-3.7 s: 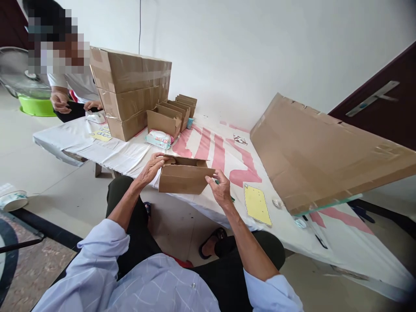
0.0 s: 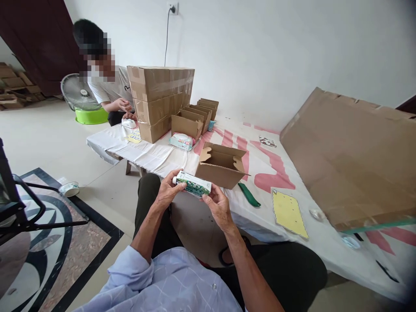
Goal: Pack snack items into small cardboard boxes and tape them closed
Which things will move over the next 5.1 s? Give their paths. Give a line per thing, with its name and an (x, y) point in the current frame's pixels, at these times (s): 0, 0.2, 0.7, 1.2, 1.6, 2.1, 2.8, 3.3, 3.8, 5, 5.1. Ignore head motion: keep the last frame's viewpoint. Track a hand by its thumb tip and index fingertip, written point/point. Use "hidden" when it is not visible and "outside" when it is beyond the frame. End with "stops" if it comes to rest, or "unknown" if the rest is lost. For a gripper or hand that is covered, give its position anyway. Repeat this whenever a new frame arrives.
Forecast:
small brown cardboard box: (221, 166) (221, 166) (221, 166) (221, 166) (221, 166) (221, 166) (221, 166) (223, 159) (217, 156) (206, 147) (201, 144)
green and white snack carton: (193, 185) (195, 177) (180, 166) (184, 159) (186, 137) (185, 138) (182, 151) (177, 165) (190, 173) (195, 178) (195, 179)
left hand: (187, 183)/(184, 170) (185, 177)/(182, 162) (174, 165)/(172, 157) (174, 161)/(169, 148) (176, 134)/(177, 132) (177, 134)/(178, 134) (179, 155)/(176, 141) (176, 169)/(172, 159) (187, 178)/(186, 168) (188, 182)/(192, 171) (188, 182)/(192, 172)
right hand: (203, 193)/(203, 182) (205, 184)/(206, 172) (190, 164)/(191, 157) (199, 162)/(200, 150) (200, 134)/(199, 129) (197, 136)/(194, 132) (195, 159)/(197, 145) (226, 173)/(230, 165) (223, 167)/(220, 168) (209, 162)/(207, 163) (204, 158)/(201, 159)

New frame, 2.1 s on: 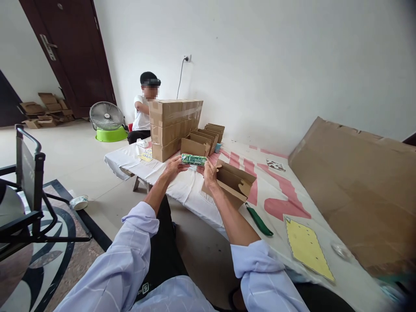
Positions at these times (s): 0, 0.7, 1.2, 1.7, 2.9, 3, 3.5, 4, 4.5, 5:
small brown cardboard box: (233, 185) (233, 185) (229, 182) (223, 179) (213, 170) (208, 166) (189, 157) (188, 159) (189, 160) (192, 155)
green and white snack carton: (194, 160) (191, 172) (184, 185) (196, 194) (201, 200) (201, 200) (200, 201) (200, 200) (218, 210) (218, 212)
left hand: (186, 156)/(187, 156) (188, 176)/(185, 163) (183, 188)/(180, 179) (194, 198)/(192, 188) (194, 203)/(198, 192) (194, 203)/(199, 192) (193, 186)/(189, 183) (193, 182)/(182, 173) (190, 178)/(175, 167) (191, 172)/(180, 162)
right hand: (204, 159)/(202, 154) (203, 181)/(205, 167) (233, 197)/(236, 188) (230, 190)/(226, 191) (216, 184)/(214, 184) (210, 180)/(208, 180) (191, 170)/(187, 168) (203, 203)/(203, 196) (223, 215)/(222, 205) (224, 216)/(225, 206)

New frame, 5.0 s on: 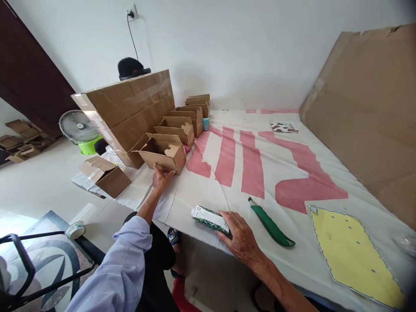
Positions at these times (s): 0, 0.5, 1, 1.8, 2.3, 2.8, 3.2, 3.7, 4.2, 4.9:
small brown cardboard box: (162, 153) (168, 147) (174, 137) stops
green and white snack carton: (211, 220) (211, 220) (210, 220) (170, 171) (167, 166) (172, 159) (175, 153) stops
left hand: (173, 172)/(156, 163) (177, 164)/(164, 157) (206, 212)/(205, 197) (167, 178)/(170, 168) (170, 174)/(167, 174) (177, 164)/(174, 164) (180, 157)/(177, 157) (183, 158)/(181, 156) (199, 209)/(199, 206) (182, 243)/(183, 220)
right hand: (219, 227)/(217, 212) (219, 228)/(216, 211) (218, 228)/(215, 211) (218, 227)/(218, 210) (218, 228)/(216, 211) (218, 228)/(216, 211) (217, 229)/(216, 213) (215, 232)/(215, 214) (214, 228)/(214, 215) (198, 280)/(195, 276)

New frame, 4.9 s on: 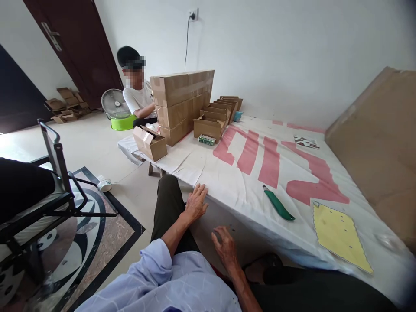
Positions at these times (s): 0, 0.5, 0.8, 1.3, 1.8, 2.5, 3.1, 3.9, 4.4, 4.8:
small brown cardboard box: (150, 143) (150, 143) (150, 143) (151, 142) (151, 141) (172, 150) (200, 162) (223, 183) stops
left hand: (206, 204)/(209, 190) (205, 214)/(209, 200) (187, 202)/(190, 195) (156, 154)/(150, 148) (157, 140)/(143, 137) (166, 148)/(164, 145) (182, 144)/(177, 141) (205, 167)/(199, 171) (209, 167)/(210, 168) (210, 168)/(211, 168)
right hand: (215, 231)/(212, 230) (210, 233)/(209, 238) (211, 231)/(213, 240) (211, 232)/(215, 242) (209, 234)/(214, 244) (210, 231)/(212, 241) (213, 228)/(213, 237) (246, 200)/(249, 193) (250, 191)/(251, 183) (250, 185)/(251, 177)

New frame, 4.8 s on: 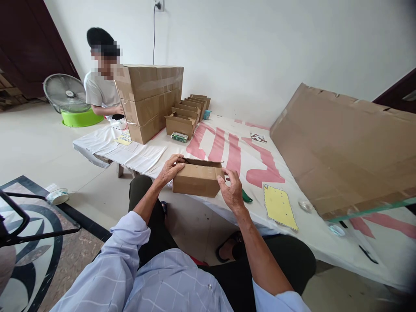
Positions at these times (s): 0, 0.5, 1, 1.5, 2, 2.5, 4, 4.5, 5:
strip of clear tape: hidden hidden hidden hidden hidden (213, 164) (215, 185) (205, 195) (207, 196)
left hand: (183, 164)/(185, 164) (185, 165)/(183, 166) (186, 163)/(180, 169) (206, 167)/(207, 166) (209, 167)/(211, 170) (208, 165)/(210, 169) (214, 198)/(209, 204) (198, 213)/(199, 217) (208, 245)/(205, 248)
right hand: (219, 176)/(219, 169) (216, 171)/(211, 167) (217, 171)/(212, 167) (217, 171)/(211, 167) (218, 173)/(212, 166) (218, 172)/(213, 165) (216, 170)/(211, 165) (216, 171)/(211, 166) (216, 166)/(211, 164)

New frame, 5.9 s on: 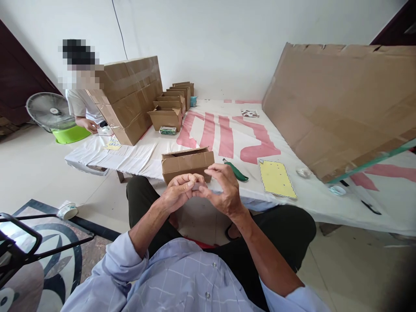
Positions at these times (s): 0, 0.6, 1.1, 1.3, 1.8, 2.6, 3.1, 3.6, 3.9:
crumpled whitish ball of tape: (303, 172) (303, 172) (303, 172) (303, 172) (307, 177) (248, 185) (203, 210) (195, 212) (195, 214)
strip of clear tape: (198, 184) (221, 190) (269, 194) (282, 203) (292, 205) (249, 198) (208, 196) (200, 196) (203, 197)
left hand: (197, 182)/(194, 187) (221, 188)/(218, 192) (257, 186)/(250, 187) (280, 178)/(273, 178) (306, 180)/(305, 176) (256, 191)/(253, 179) (205, 215)/(210, 186) (195, 219)/(200, 198) (194, 218)/(201, 204)
right hand: (202, 181)/(202, 171) (222, 193)/(216, 183) (289, 200)/(280, 194) (288, 204)/(280, 201) (297, 207)/(288, 208) (254, 200)/(249, 199) (213, 195)/(209, 196) (206, 199)/(197, 199) (207, 199)/(199, 201)

